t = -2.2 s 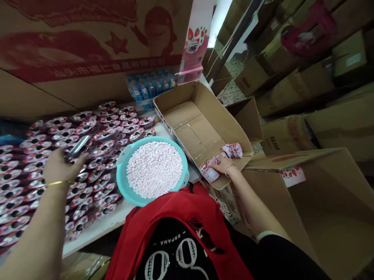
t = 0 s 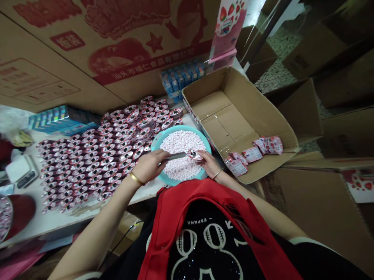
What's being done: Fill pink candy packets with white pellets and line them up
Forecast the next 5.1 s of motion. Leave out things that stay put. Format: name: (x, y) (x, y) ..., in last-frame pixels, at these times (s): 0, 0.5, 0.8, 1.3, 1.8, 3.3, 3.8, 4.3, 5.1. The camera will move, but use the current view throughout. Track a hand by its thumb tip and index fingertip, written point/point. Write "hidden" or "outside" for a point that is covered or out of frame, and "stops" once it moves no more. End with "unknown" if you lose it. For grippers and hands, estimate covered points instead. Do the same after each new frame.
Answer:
metal scoop: (174, 156) (183, 155) (180, 157) (184, 162) (176, 160) (175, 159) (130, 153) (167, 163) (185, 159)
pink candy packet: (195, 156) (199, 166) (201, 164) (195, 163) (199, 159) (174, 165) (134, 159) hidden hidden
pink candy packet: (237, 167) (237, 167) (237, 167) (237, 167) (237, 167) (237, 167) (231, 157) (225, 147) (217, 190)
left hand: (166, 160)/(169, 157) (184, 156)/(187, 153) (176, 158)/(178, 153) (176, 162)/(179, 161) (175, 161)/(177, 161) (168, 167)/(169, 159) (134, 161)/(127, 153) (164, 168)/(167, 166) (180, 162)/(181, 159)
right hand: (199, 152)/(199, 151) (205, 162)/(204, 163) (206, 162)/(207, 163) (194, 160)/(196, 160) (204, 157)/(203, 156) (180, 157)/(178, 157) unknown

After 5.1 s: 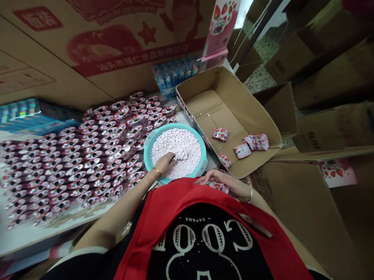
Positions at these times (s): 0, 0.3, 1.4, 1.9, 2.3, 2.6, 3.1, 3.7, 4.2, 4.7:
metal scoop: (179, 158) (179, 158) (179, 157) (172, 153) (178, 155) (176, 156) (174, 153) (126, 158) (152, 156) (161, 157)
pink candy packet: (215, 186) (215, 183) (187, 158) (198, 154) (204, 157) (192, 155) (188, 157) (134, 161) hidden hidden
pink candy packet: (225, 160) (225, 160) (225, 160) (225, 160) (225, 160) (225, 160) (225, 160) (225, 160) (225, 158) (230, 152)
left hand: (175, 161)/(176, 158) (176, 161)/(178, 159) (172, 158)/(173, 158) (170, 156)/(173, 154) (173, 157)/(175, 152) (168, 159)/(171, 156) (168, 158)/(168, 157) (130, 167)/(127, 160) (147, 165)/(146, 158) (175, 157)/(180, 154)
right hand: (216, 175)/(204, 182) (217, 197)/(205, 175) (191, 162)/(188, 157) (200, 160)/(200, 152) (204, 161)/(204, 154) (195, 160)/(192, 153) (189, 161)/(187, 154) (198, 144)/(196, 139) (220, 160)/(223, 156) (231, 156)/(231, 145)

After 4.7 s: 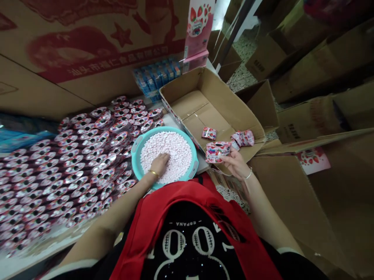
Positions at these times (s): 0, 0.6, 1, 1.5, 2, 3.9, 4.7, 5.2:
metal scoop: (150, 163) (163, 163) (170, 161) (163, 164) (168, 163) (87, 131) (172, 159) (164, 160)
pink candy packet: (217, 152) (182, 159) (179, 161) (187, 153) (190, 153) hidden hidden hidden
pink candy packet: (209, 134) (209, 134) (209, 134) (209, 134) (209, 134) (207, 132) (195, 161) (177, 158)
left hand: (166, 161)/(171, 158) (155, 167)/(158, 162) (161, 163)/(162, 163) (161, 167)/(165, 164) (165, 166)/(166, 161) (98, 143)/(103, 141) (168, 161)/(171, 157) (155, 166)/(158, 162)
right hand: (218, 156)/(219, 144) (184, 163)/(182, 156) (181, 163)/(176, 157) (186, 158)/(190, 151) (188, 157)/(191, 150) (206, 137)/(210, 130) (190, 167)/(193, 159) (175, 162)/(176, 154)

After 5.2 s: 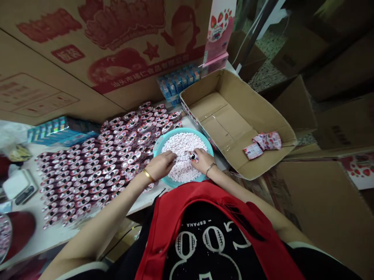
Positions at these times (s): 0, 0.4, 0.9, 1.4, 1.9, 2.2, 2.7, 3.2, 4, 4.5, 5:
metal scoop: (182, 158) (187, 158) (186, 159) (183, 159) (190, 157) (176, 155) (185, 159) (181, 161) (183, 155) (96, 115) (130, 127)
pink candy packet: (194, 156) (193, 160) (211, 157) (206, 157) (195, 158) (193, 158) (187, 165) (203, 150) (187, 160) (106, 117) hidden
left hand: (174, 162)/(177, 160) (177, 160)/(179, 160) (184, 164)/(187, 161) (178, 164)/(180, 159) (183, 160)/(189, 154) (171, 159)/(175, 157) (182, 167)/(181, 157) (182, 163)/(181, 162) (177, 166)/(176, 152) (110, 123)/(103, 124) (139, 140)/(138, 137)
right hand: (192, 161)/(193, 153) (192, 163)/(192, 156) (207, 161)/(210, 155) (204, 161)/(205, 154) (194, 163)/(193, 155) (194, 162)/(193, 156) (184, 166)/(184, 161) (199, 154)/(203, 149) (183, 162)/(182, 155) (211, 132)/(214, 125) (241, 147)/(249, 136)

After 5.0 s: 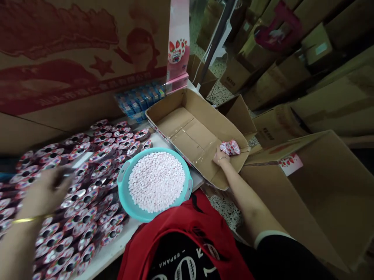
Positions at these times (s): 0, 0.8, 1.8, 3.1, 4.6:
metal scoop: (78, 163) hidden (166, 185) (164, 185) (143, 151)
pink candy packet: (220, 155) (189, 188) (175, 182) (178, 182) hidden
left hand: (95, 177)/(93, 173) (165, 183)/(167, 182) (157, 191)/(163, 181) (155, 192)/(157, 188) (136, 161)/(136, 158)
right hand: (213, 159)/(218, 148) (193, 188)/(193, 176) (176, 185)/(173, 178) (181, 185)/(177, 175) (225, 146)/(231, 141)

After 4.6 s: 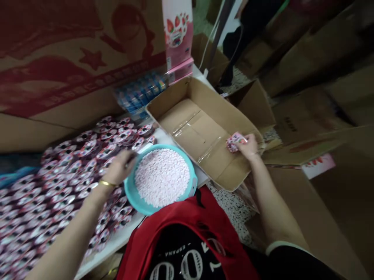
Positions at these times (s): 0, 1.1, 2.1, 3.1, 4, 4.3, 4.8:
metal scoop: (142, 150) (164, 186) (168, 170) (167, 189) (133, 137) (142, 153) (162, 180)
pink candy packet: (238, 140) (176, 192) (187, 188) (175, 193) (139, 136) hidden hidden
pink candy packet: (232, 145) (232, 145) (232, 145) (232, 145) (230, 144) (230, 144) (205, 169)
left hand: (135, 161)/(136, 157) (156, 195)/(157, 190) (166, 175)/(170, 172) (155, 197)/(161, 190) (130, 147)/(127, 139) (139, 162)/(138, 156) (161, 184)/(166, 180)
right hand: (232, 143)/(240, 137) (179, 188)/(178, 180) (189, 187)/(190, 178) (177, 188)/(174, 180) (215, 137)/(224, 130) (222, 145)/(232, 137) (208, 171)/(202, 157)

